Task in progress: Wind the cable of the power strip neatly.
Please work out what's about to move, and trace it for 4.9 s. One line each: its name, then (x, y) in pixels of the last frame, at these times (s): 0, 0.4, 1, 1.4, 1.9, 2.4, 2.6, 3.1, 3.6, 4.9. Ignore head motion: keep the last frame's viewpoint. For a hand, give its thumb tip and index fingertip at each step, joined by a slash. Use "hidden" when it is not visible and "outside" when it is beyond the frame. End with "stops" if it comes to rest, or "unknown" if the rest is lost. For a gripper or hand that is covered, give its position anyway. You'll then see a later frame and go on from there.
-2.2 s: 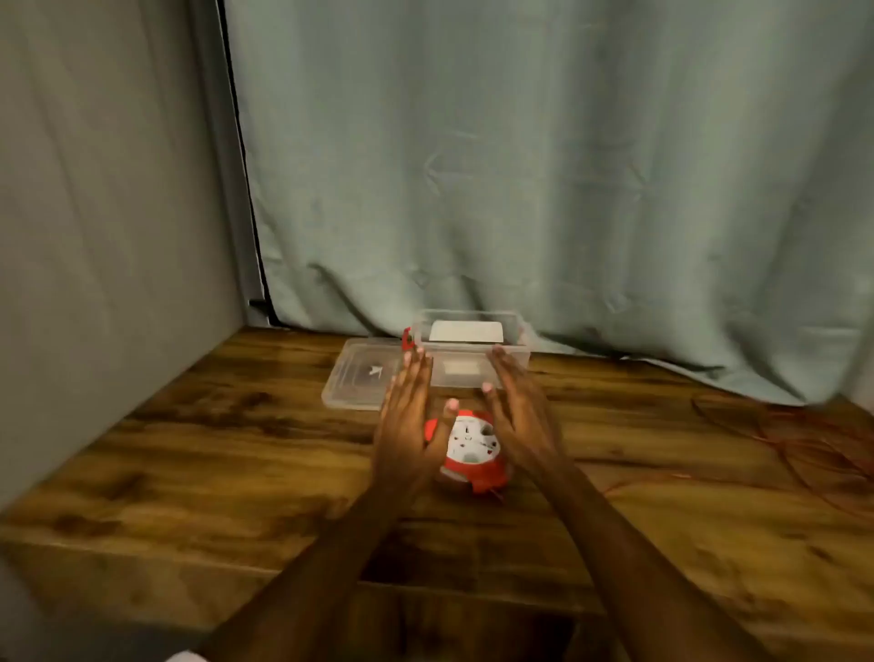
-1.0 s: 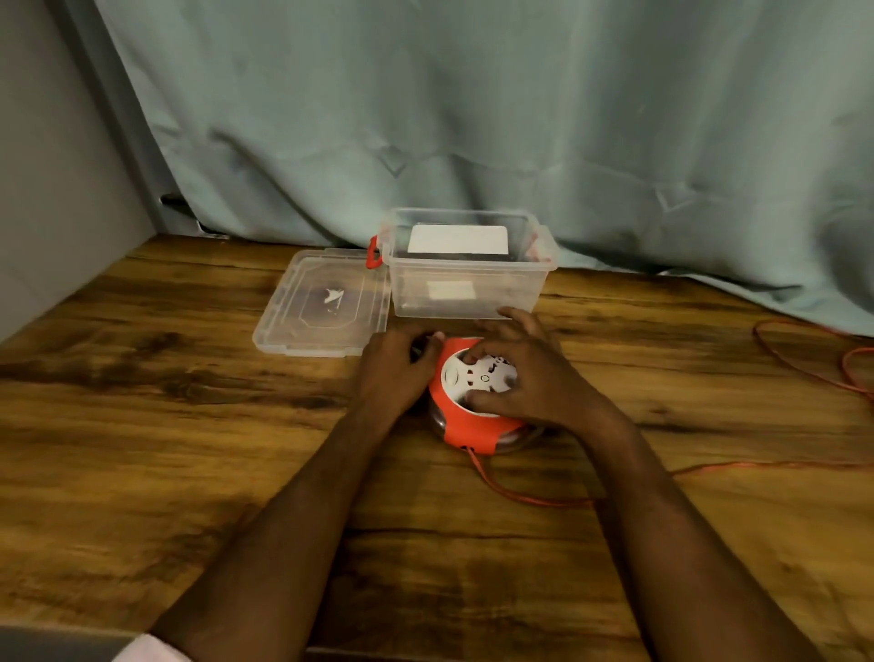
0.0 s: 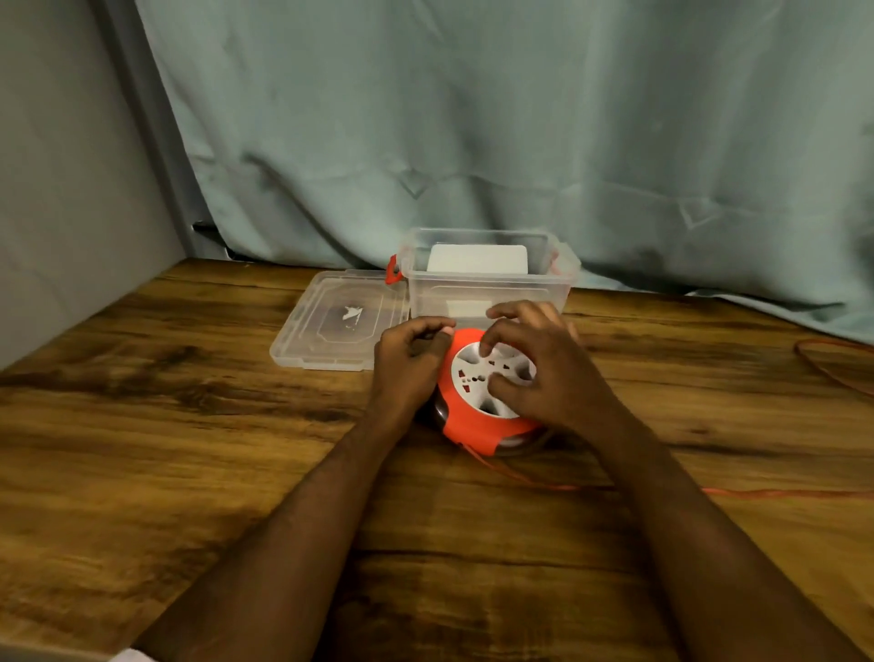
round orange and white power strip reel with cable: (492, 389) (490, 389) (492, 396) (496, 401) stops
left hand: (443, 329)/(449, 320) (445, 326)/(450, 315) (449, 330)/(452, 312) (450, 333)/(453, 312) (453, 334)/(455, 311) (456, 334)/(453, 308) (456, 334)/(453, 308) (456, 334)/(450, 306) (453, 334)/(446, 304) (458, 331)/(445, 301)
right hand: (481, 377)/(481, 354) (477, 400)/(472, 353) (467, 362)/(521, 367) (491, 411)/(466, 364) (473, 398)/(492, 361) (473, 370)/(515, 366) (501, 410)/(464, 377) (487, 420)/(471, 369) (481, 411)/(476, 359) (508, 419)/(467, 384)

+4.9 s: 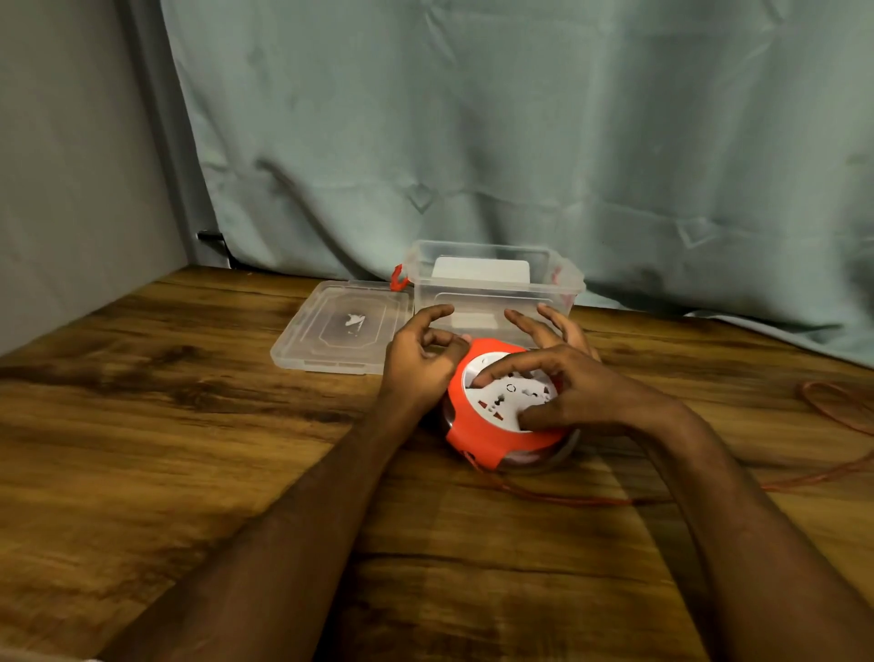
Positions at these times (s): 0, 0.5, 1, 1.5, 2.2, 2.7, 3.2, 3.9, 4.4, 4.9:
left hand: (463, 335)/(450, 307) (455, 341)/(453, 313) (460, 342)/(456, 312) (462, 341)/(423, 291) (467, 336)/(439, 286) (462, 335)/(433, 289) (463, 335)/(432, 289) (461, 344)/(451, 308) (459, 340)/(446, 303) (474, 349)/(482, 351)
right hand: (514, 423)/(474, 382) (499, 422)/(476, 377) (476, 395)/(496, 363) (514, 402)/(476, 364) (524, 423)/(470, 383) (486, 409)/(482, 358) (470, 378)/(511, 369) (480, 400)/(468, 368) (475, 405)/(485, 361) (473, 380)/(520, 387)

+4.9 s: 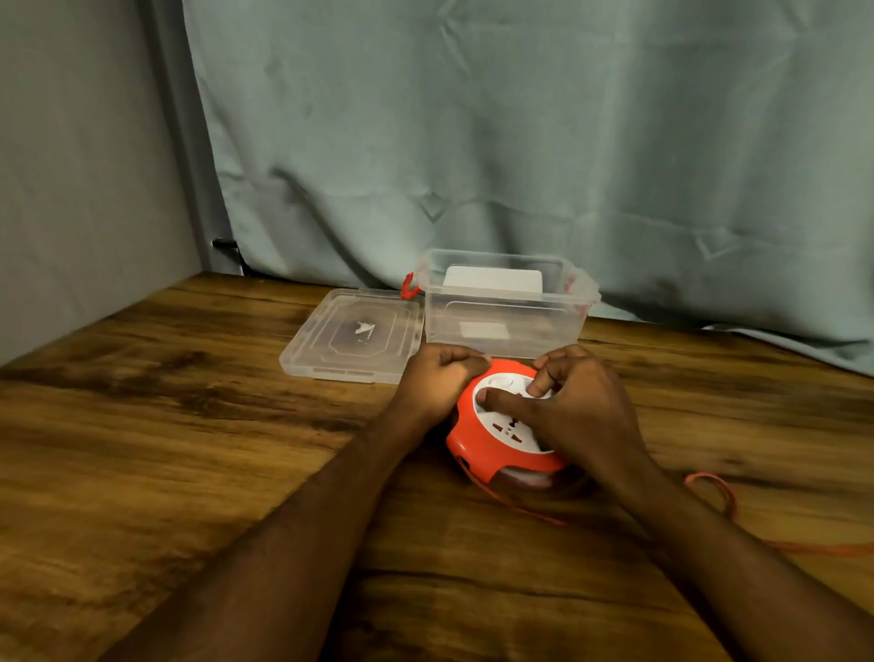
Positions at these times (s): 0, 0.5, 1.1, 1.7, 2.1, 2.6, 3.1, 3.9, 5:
round orange and white power strip reel with cable: (512, 424) (509, 417) (513, 417) (513, 420) (510, 420) (512, 419) (514, 419) (510, 422) (474, 373)
left hand: (485, 359)/(493, 362) (477, 355)/(482, 350) (481, 353)/(486, 348) (485, 358)/(492, 346) (484, 355)/(489, 344) (482, 356)/(488, 346) (482, 354)/(486, 343) (483, 356)/(486, 343) (426, 325)/(406, 310)
right hand: (484, 391)/(532, 399) (498, 394)/(511, 384) (519, 440)/(479, 390) (503, 434)/(496, 382) (480, 400)/(533, 395) (501, 385)/(509, 379) (506, 430)/(483, 388) (483, 408)/(524, 398) (483, 435)/(492, 451)

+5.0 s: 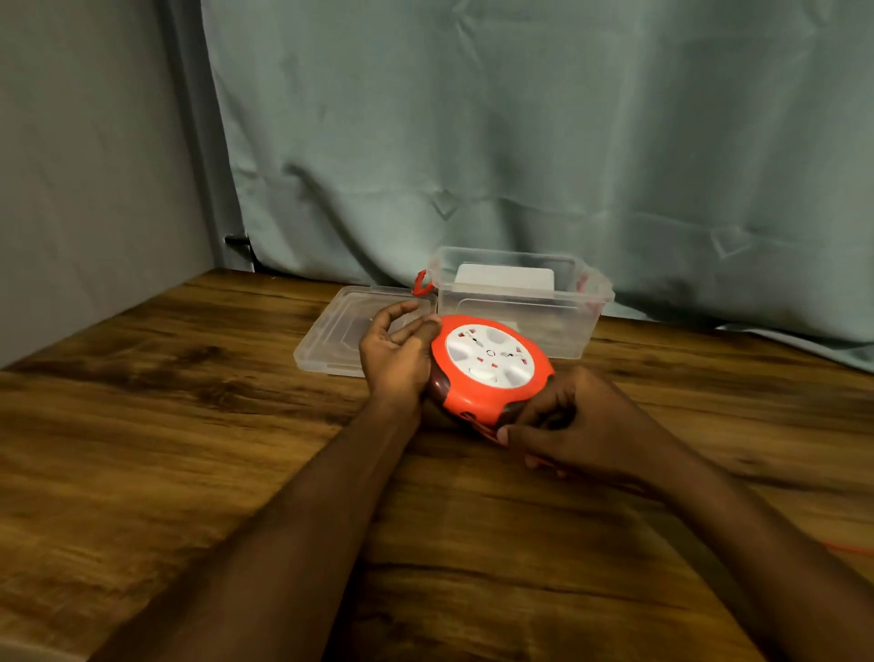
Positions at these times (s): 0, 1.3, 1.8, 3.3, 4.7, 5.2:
round orange and white power strip reel with cable: (489, 370) (496, 382) (520, 414) (527, 403) (527, 413) (523, 411)
left hand: (440, 321)/(420, 307) (447, 332)/(433, 309) (491, 352)/(483, 333) (488, 339)/(492, 325) (483, 351)/(502, 340) (483, 352)/(494, 331)
right hand: (499, 431)/(508, 448) (599, 430)/(592, 432) (554, 436)/(537, 391) (548, 422)/(531, 360) (555, 420)/(519, 366) (530, 433)/(539, 386)

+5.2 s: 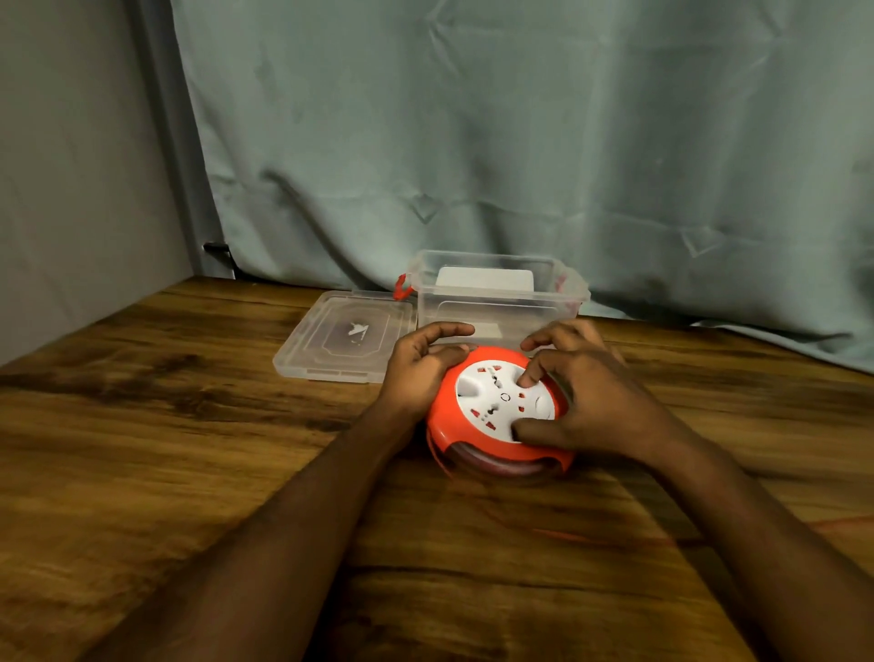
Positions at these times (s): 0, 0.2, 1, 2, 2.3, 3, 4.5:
round orange and white power strip reel with cable: (501, 411) (500, 409) (507, 427) (504, 425) (509, 440) (505, 452) (505, 444)
left hand: (461, 353)/(472, 332) (460, 353)/(472, 334) (474, 360)/(486, 339) (473, 362)/(483, 337) (480, 367)/(488, 329) (484, 376)/(492, 331) (480, 368)/(481, 325)
right hand: (506, 432)/(516, 385) (485, 420)/(542, 416) (533, 434)/(497, 378) (492, 441)/(549, 427) (541, 431)/(502, 390) (531, 464)/(507, 405) (529, 461)/(506, 402)

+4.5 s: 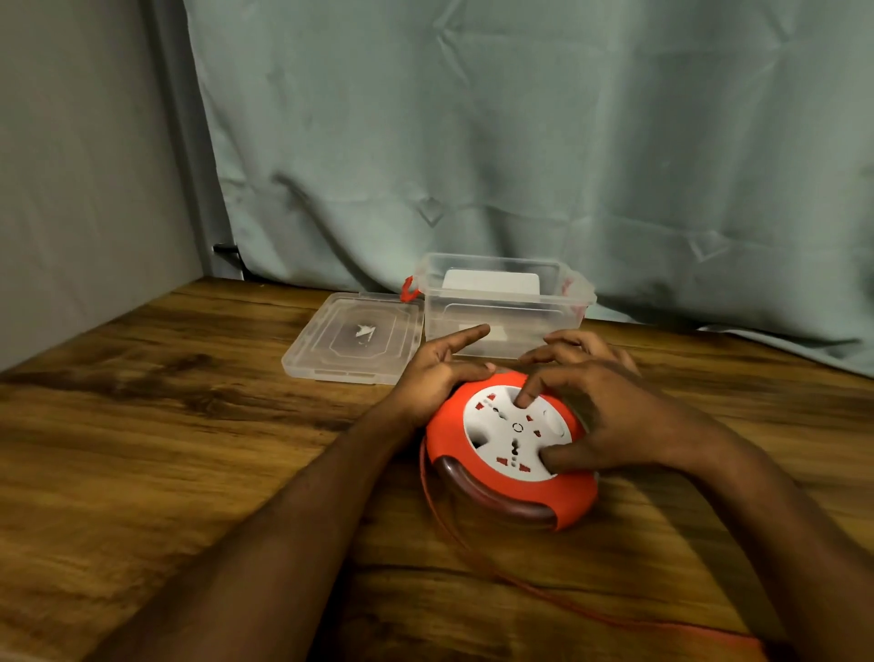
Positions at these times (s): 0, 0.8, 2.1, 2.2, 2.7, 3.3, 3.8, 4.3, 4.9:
left hand: (488, 371)/(488, 327) (482, 366)/(470, 319) (487, 370)/(482, 323) (484, 370)/(481, 322) (492, 380)/(496, 333) (498, 385)/(497, 334) stops
right hand: (536, 463)/(513, 405) (526, 423)/(511, 401) (497, 455)/(562, 447) (497, 452)/(562, 445) (550, 449)/(490, 403) (545, 478)/(512, 415) (544, 477)/(512, 416) (540, 478)/(511, 417) (508, 475)/(553, 448)

